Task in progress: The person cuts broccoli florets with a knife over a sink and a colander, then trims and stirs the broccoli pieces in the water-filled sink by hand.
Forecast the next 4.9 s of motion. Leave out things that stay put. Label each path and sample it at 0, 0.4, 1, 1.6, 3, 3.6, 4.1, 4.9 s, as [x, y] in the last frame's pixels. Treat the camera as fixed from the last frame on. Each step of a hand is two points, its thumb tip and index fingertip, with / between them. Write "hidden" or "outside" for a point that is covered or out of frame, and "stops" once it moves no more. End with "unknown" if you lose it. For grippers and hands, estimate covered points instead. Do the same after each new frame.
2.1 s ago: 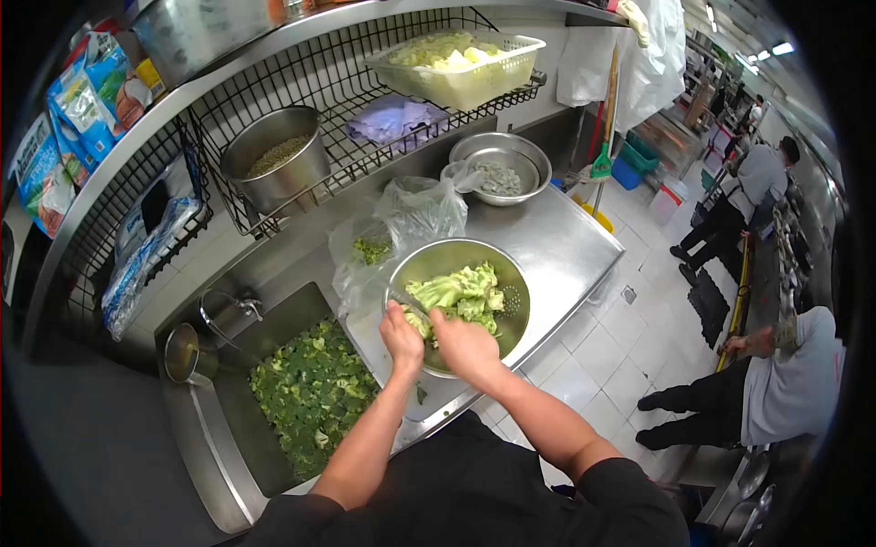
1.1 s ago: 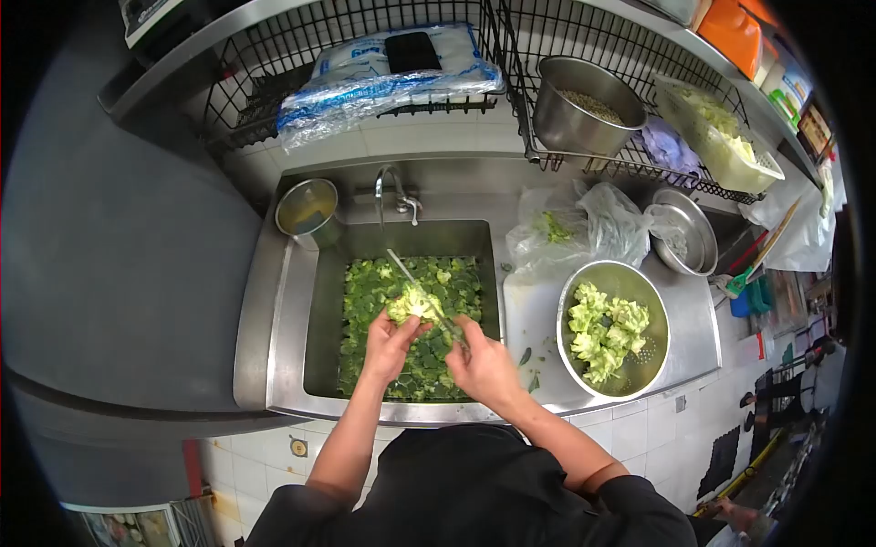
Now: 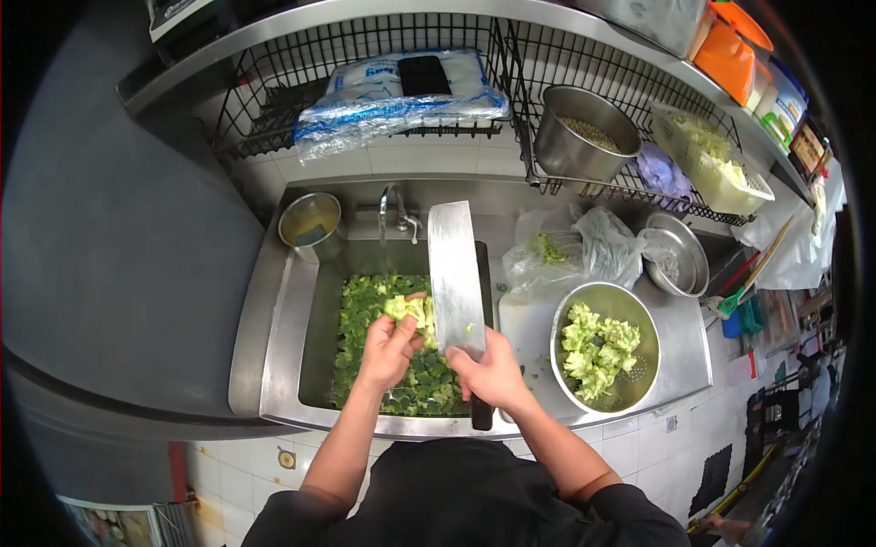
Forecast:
steel cleaver: [457, 283] [432, 311] [425, 325] [422, 326] [702, 359] [672, 329] [476, 325] [682, 354]
pale broccoli core: [411, 315] [448, 320] [453, 328] [461, 334] hidden hidden hidden hidden
broccoli head: hidden hidden hidden hidden hidden [572, 245] [368, 298] [548, 315]
left hand: [409, 312]/[420, 293] [446, 335]/[446, 296] [464, 348]/[465, 310] [473, 361]/[477, 321] [593, 240]/[594, 226] [566, 257]/[575, 220] [329, 289]/[368, 275] [538, 291]/[539, 283]
right hand: [449, 349]/[448, 338] [466, 358]/[467, 323] [480, 367]/[478, 319] [466, 364]/[475, 331] [687, 379]/[687, 380] [661, 362]/[659, 358] [487, 379]/[491, 357] [609, 375]/[623, 363]

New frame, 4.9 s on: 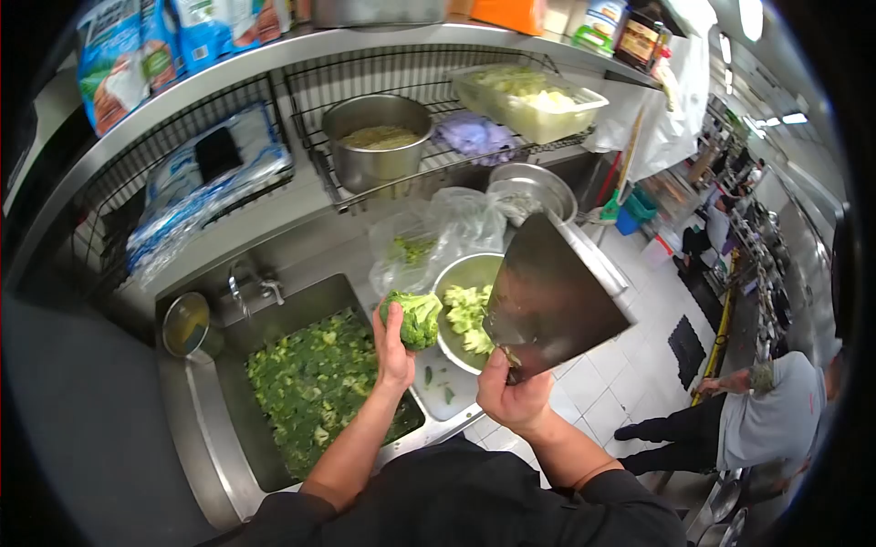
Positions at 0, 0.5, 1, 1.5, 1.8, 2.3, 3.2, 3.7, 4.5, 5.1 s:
steel cleaver: [547, 301] [463, 299] [479, 289] [478, 304] [468, 310] [342, 336] [268, 361] [284, 338] [294, 349] [333, 319]
broccoli head: [413, 319] [453, 321] [469, 323] [330, 345] [324, 377] [312, 370] [299, 389] [295, 390] [298, 384] [303, 380]
left hand: [391, 303]/[394, 293] [447, 306]/[440, 296] [451, 306]/[448, 295] [298, 340]/[325, 322] [292, 373]/[316, 360] [280, 385]/[303, 354] [283, 398]/[283, 358] [280, 407]/[289, 355] [268, 368]/[285, 352] [270, 371]/[300, 354]
right hand: [482, 353]/[487, 338] [491, 348]/[496, 336] [500, 331]/[500, 318] [493, 342]/[500, 337] [485, 344]/[493, 343] [371, 390]/[370, 375] [320, 402]/[320, 390] [325, 393]/[331, 383] [336, 407]/[333, 390] [355, 392]/[356, 375]

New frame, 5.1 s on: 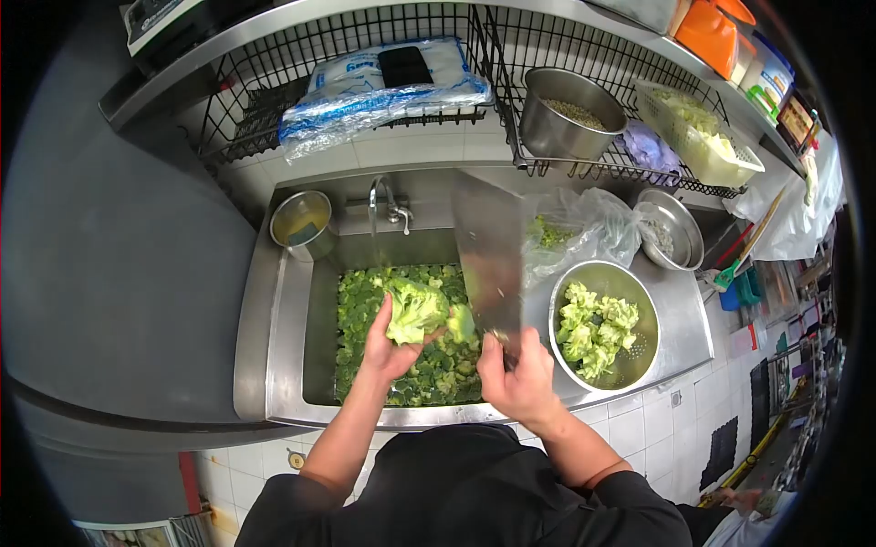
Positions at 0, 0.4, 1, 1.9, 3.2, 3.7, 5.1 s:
steel cleaver: [491, 263] [464, 260] [442, 263] [417, 299] [492, 301] [561, 316] hidden
broccoli head: [415, 312] [410, 314] [420, 320] [418, 325] [414, 314] [561, 290] [392, 305]
left hand: [386, 291]/[422, 286] [366, 285]/[403, 281] [383, 260]/[427, 282] [404, 270]/[430, 292] [395, 296]/[414, 296] [537, 267]/[537, 277] [395, 315]/[388, 290]
right hand: [481, 341]/[491, 325] [471, 325]/[478, 315] [457, 329]/[468, 319] [448, 367]/[456, 354] [505, 350]/[514, 343] [577, 367]/[585, 358] [426, 339]/[429, 316]

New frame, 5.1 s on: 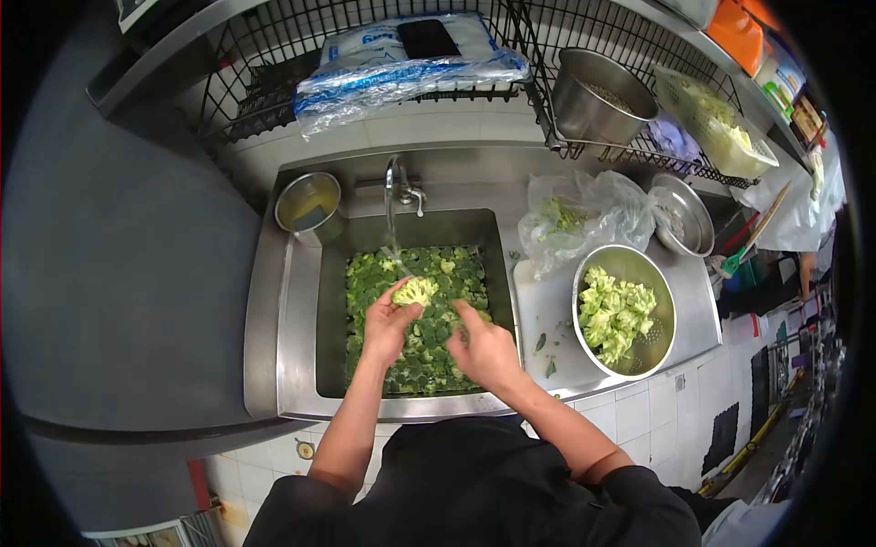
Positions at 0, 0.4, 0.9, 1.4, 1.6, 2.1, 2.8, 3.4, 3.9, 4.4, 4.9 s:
steel cleaver: hidden [398, 270] [520, 276] [669, 312] [656, 312] [663, 301] [673, 300] [663, 321] [673, 305] [673, 297] [657, 291]
small broccoli pieces: hidden hidden hidden hidden hidden [648, 308] [678, 320] [670, 301] [594, 320] [593, 301] [579, 290]
left hand: [419, 304]/[410, 276] [423, 310]/[415, 275] [454, 291]/[439, 268] [597, 321]/[592, 313] [605, 316]/[605, 301] [657, 316]/[645, 292] [678, 324]/[678, 312] [667, 297]/[663, 282] [592, 302]/[584, 303] [585, 313]/[586, 307] [581, 302]/[574, 292]
right hand: [456, 329]/[459, 304] [427, 324]/[439, 305] [520, 327]/[524, 318] [662, 352]/[663, 346] [659, 351]/[660, 346] [667, 339]/[673, 328] [676, 346]/[684, 338] [669, 363]/[676, 357] [677, 350]/[682, 346] [674, 338]/[677, 335] [647, 334]/[648, 322]

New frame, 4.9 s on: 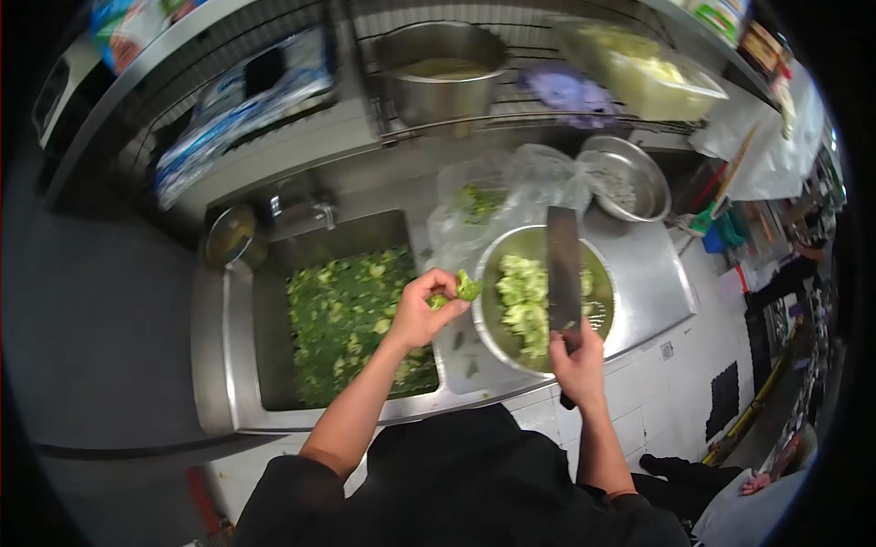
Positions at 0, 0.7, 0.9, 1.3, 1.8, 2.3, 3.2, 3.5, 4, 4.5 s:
steel cleaver: [564, 278] [424, 321] [422, 321] [473, 308] [649, 285] [638, 280] [446, 317] [461, 298] [435, 290] [411, 268]
large broccoli head: hidden hidden hidden hidden hidden hidden [318, 312] [364, 290] [348, 288] [304, 331]
clear knotted plastic bag: [545, 185] [545, 185] [545, 185] [545, 185] [567, 190] [571, 180] [495, 194] stops
left hand: [463, 302]/[451, 293] [328, 235]/[329, 231] [314, 225]/[322, 225] [417, 211]/[423, 213] [551, 200]/[551, 172] [545, 194]/[540, 167] [279, 303]/[316, 291] [333, 291]/[340, 261] [295, 285]/[338, 254] [259, 331]/[284, 297]
right hand: [554, 330]/[557, 316] [417, 371]/[427, 379] [418, 370]/[431, 378] [471, 355]/[485, 371] [637, 318]/[640, 323] [633, 313]/[635, 316] [455, 366]/[467, 366] [467, 366]/[473, 334] [447, 355]/[453, 338] [359, 394]/[372, 369]

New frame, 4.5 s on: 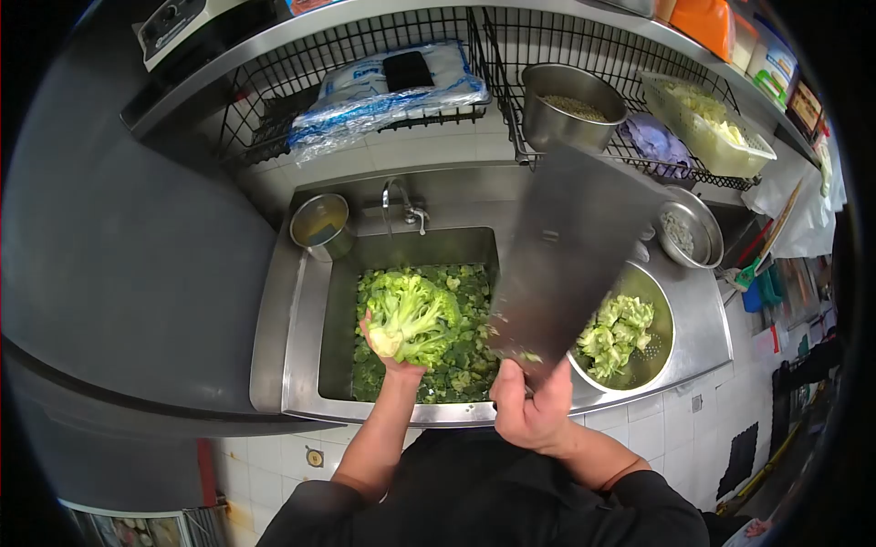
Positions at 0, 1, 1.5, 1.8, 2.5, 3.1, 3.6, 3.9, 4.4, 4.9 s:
steel cleaver: [564, 260] [409, 289] [505, 235] [517, 242] [484, 238] [486, 238] [460, 251] [440, 253] [469, 288] [455, 277]
large broccoli head: [408, 317] [395, 325] [413, 326] [417, 330] [415, 326] [409, 314] [411, 315] [412, 320] [343, 288] [406, 303]
left hand: [360, 310]/[394, 281] [356, 290]/[401, 282] [378, 281]/[424, 283] [402, 266]/[438, 284] [411, 274]/[426, 285] [395, 270]/[418, 279] [389, 276]/[425, 277] [388, 265]/[418, 277] [308, 288]/[338, 266] [382, 282]/[399, 256]
right hand: [496, 367]/[513, 344] [431, 351]/[435, 331] [471, 349]/[488, 322] [469, 357]/[482, 331] [487, 323]/[496, 299] [474, 332]/[482, 310] [465, 328]/[471, 312] [460, 321]/[463, 310] [481, 337]/[489, 333] [450, 338]/[453, 321]

